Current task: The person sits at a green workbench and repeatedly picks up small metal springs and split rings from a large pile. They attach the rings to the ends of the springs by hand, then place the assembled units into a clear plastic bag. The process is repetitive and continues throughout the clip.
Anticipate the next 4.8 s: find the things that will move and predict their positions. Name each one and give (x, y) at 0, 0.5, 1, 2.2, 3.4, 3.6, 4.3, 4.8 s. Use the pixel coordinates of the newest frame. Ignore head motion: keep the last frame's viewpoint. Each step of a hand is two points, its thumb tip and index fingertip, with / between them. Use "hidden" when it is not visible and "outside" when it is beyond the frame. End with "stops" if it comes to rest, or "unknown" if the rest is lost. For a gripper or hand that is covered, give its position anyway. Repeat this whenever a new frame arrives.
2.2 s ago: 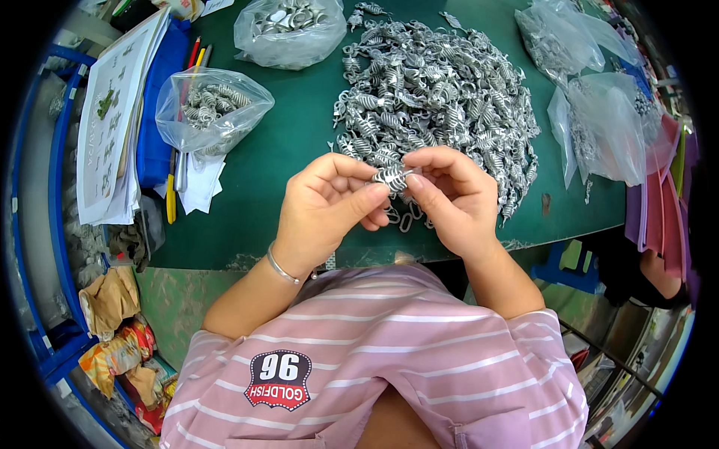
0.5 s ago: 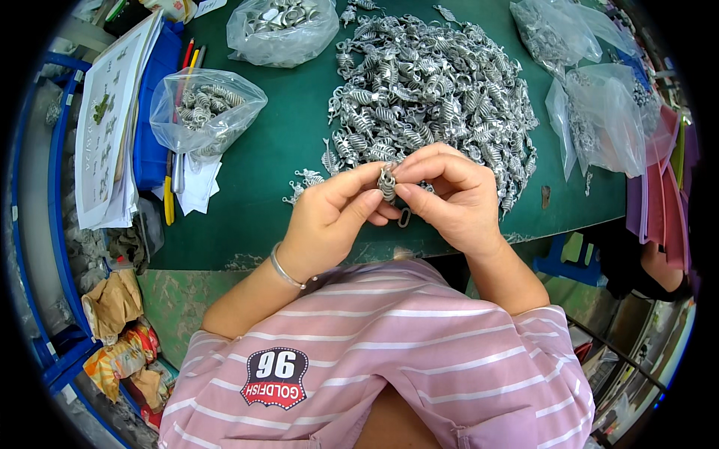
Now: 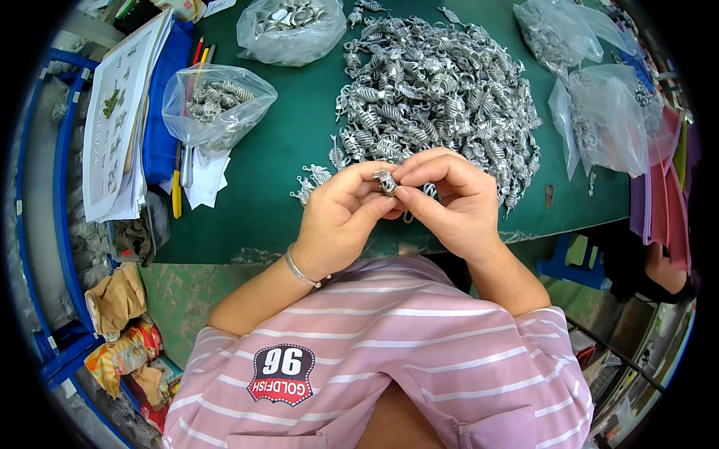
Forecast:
silver fishbone metal piece: (386, 182) (349, 153) hidden hidden hidden hidden hidden hidden
silver fishbone metal piece: hidden hidden hidden (392, 149) (397, 155) (400, 153) (399, 163) hidden
left hand: (390, 198)/(396, 168) (343, 164)/(336, 127) (232, 83)/(234, 66) (368, 150)/(366, 136) (372, 164)/(370, 144) (373, 163)/(373, 147) (375, 167)/(375, 152) (189, 105)/(187, 100)
right hand: (402, 192)/(407, 185) (426, 180)/(430, 170) (460, 131)/(477, 111) (409, 157)/(414, 141) (419, 167)/(425, 156) (422, 165)/(429, 158) (425, 179)/(424, 181) (480, 144)/(481, 136)

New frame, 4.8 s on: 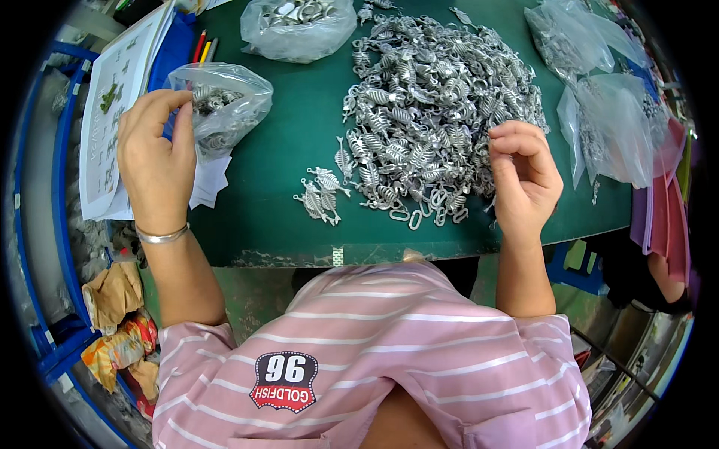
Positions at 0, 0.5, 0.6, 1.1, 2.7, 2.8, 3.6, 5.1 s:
silver fishbone metal piece: hidden (416, 158) (416, 163) (409, 169) (352, 173) (352, 173) hidden hidden
left hand: (191, 101)/(188, 96) (316, 134)/(314, 116) (370, 164)/(366, 132) (390, 180)/(395, 155) (331, 151)/(359, 167) (327, 149)/(354, 170) (338, 154)/(360, 161) (315, 182)/(316, 170)
right hand: (491, 153)/(494, 145) (434, 170)/(438, 153) (431, 176)/(438, 160) (421, 181)/(423, 161) (419, 212)/(414, 200) (419, 198)/(417, 184) (405, 157)/(407, 152) (415, 194)/(423, 188)

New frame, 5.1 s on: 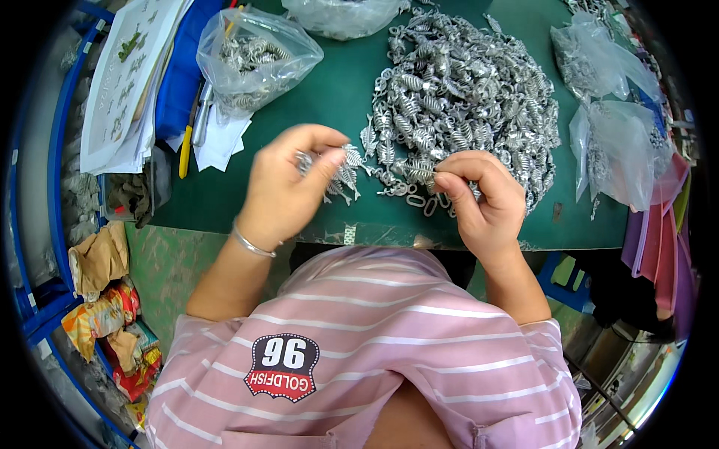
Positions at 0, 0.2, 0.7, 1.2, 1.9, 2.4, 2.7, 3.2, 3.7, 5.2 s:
silver fishbone metal piece: hidden (346, 173) (344, 167) (361, 144) (366, 131) (364, 123) (385, 159) (349, 131) (345, 104) (184, 66)
silver fishbone metal piece: (421, 173) (424, 177) (435, 163) (454, 140) (458, 132) (454, 129) (408, 143) hidden hidden hidden
silver fishbone metal piece: hidden hidden hidden hidden hidden hidden hidden (408, 78) (429, 102) hidden
left hand: (340, 155)/(342, 144) (389, 173)/(393, 160) (399, 170)/(398, 153) (420, 159)/(420, 128) (425, 139)/(428, 112) (418, 128)/(410, 106) (396, 110)/(422, 120) (394, 134)/(388, 130) (394, 88)/(396, 99) (215, 48)/(209, 45)
right hand: (437, 180)/(447, 175) (448, 186)/(457, 181) (457, 181)/(473, 170) (479, 160)/(489, 151) (489, 142)/(491, 127) (487, 158)/(493, 148) (438, 196)/(440, 188) (438, 87)/(426, 66) (444, 113)/(450, 87) (467, 124)/(463, 113)

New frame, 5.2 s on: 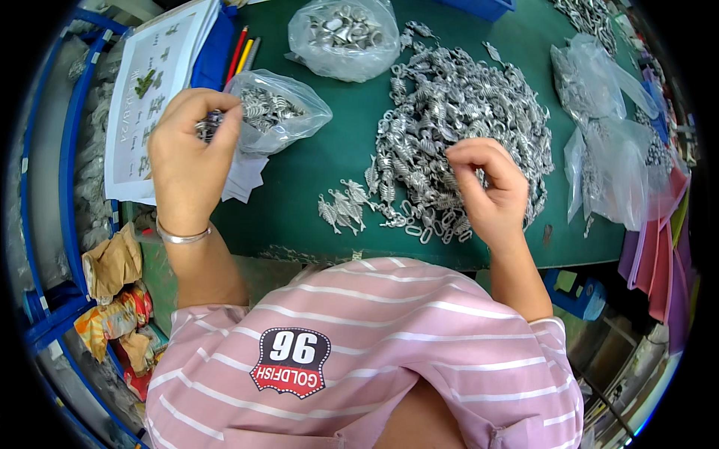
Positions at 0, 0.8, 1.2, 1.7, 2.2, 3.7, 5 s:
silver fishbone metal piece: (208, 127) (388, 182) (391, 185) (363, 178) (359, 178) hidden hidden
silver fishbone metal piece: hidden (429, 180) (443, 181) (435, 168) (433, 169) (387, 191) hidden
left hand: (234, 109)/(228, 107) (417, 194)/(418, 167) (426, 196)/(422, 181) (412, 173)/(406, 165) (408, 172)/(404, 159) (390, 168)/(399, 154) (408, 162)/(410, 158)
right hand: (458, 168)/(454, 160) (442, 177)/(451, 168) (449, 171)/(457, 159) (457, 168)/(446, 159) (451, 177)/(449, 162) (421, 198)/(414, 194) (438, 162)/(437, 146)

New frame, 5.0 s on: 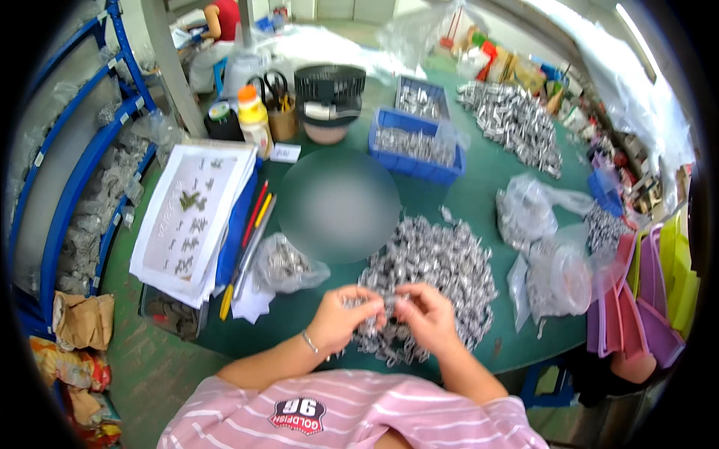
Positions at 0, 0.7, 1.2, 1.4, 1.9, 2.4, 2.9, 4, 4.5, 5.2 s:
silver fishbone metal piece: (390, 303) (392, 297) (392, 290) (390, 291) (393, 293) (375, 306) hidden hidden hidden hidden
silver fishbone metal piece: hidden hidden hidden hidden hidden hidden hidden (437, 278) (411, 302) (409, 299)
left hand: (377, 302)/(378, 300) (372, 294)/(375, 290) (370, 291)/(374, 288) (367, 290)/(374, 288) (367, 291)/(374, 289) (358, 282)/(376, 280) (361, 280)/(402, 292) (383, 298)/(388, 289) (389, 300)/(392, 300) (388, 304)/(392, 296)
right hand: (398, 301)/(397, 291) (406, 297)/(400, 290) (402, 302)/(404, 286) (402, 303)/(404, 289) (407, 305)/(408, 297) (408, 296)/(409, 281) (420, 280)/(422, 276) (443, 284)/(453, 268) (416, 311)/(422, 294) (421, 308)/(426, 294)

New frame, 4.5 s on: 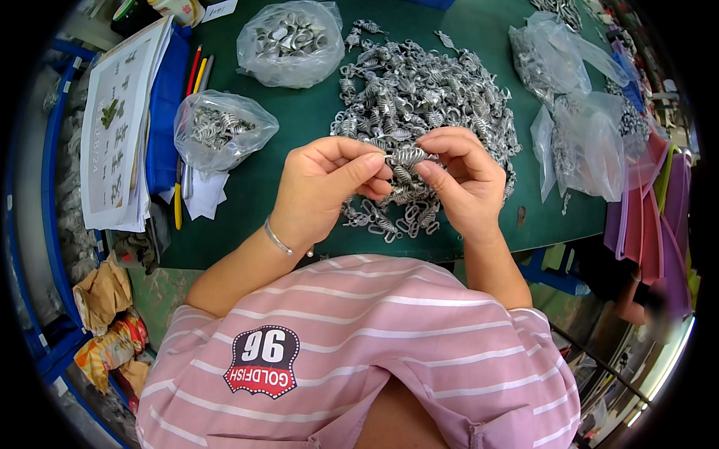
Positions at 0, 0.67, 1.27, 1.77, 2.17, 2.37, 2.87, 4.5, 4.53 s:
silver fishbone metal piece: (409, 156) (406, 153) (404, 163) (214, 131) hidden hidden hidden hidden hidden
silver fishbone metal piece: hidden hidden hidden hidden hidden (424, 107) (410, 134) (392, 158) (392, 159)
left hand: (374, 156)/(379, 155) (373, 162)/(379, 149) (370, 164)/(376, 150) (208, 134)/(207, 125) (215, 126)/(218, 113) (221, 121)/(226, 105) (296, 125)/(295, 107) (362, 168)/(364, 154) (361, 168)/(364, 155)
right hand: (417, 170)/(425, 144) (426, 166)/(431, 144) (424, 170)/(428, 159) (425, 135)/(426, 124) (422, 116)/(424, 107) (438, 114)/(440, 106) (431, 140)/(427, 127) (414, 172)/(414, 157) (413, 172)/(413, 160)

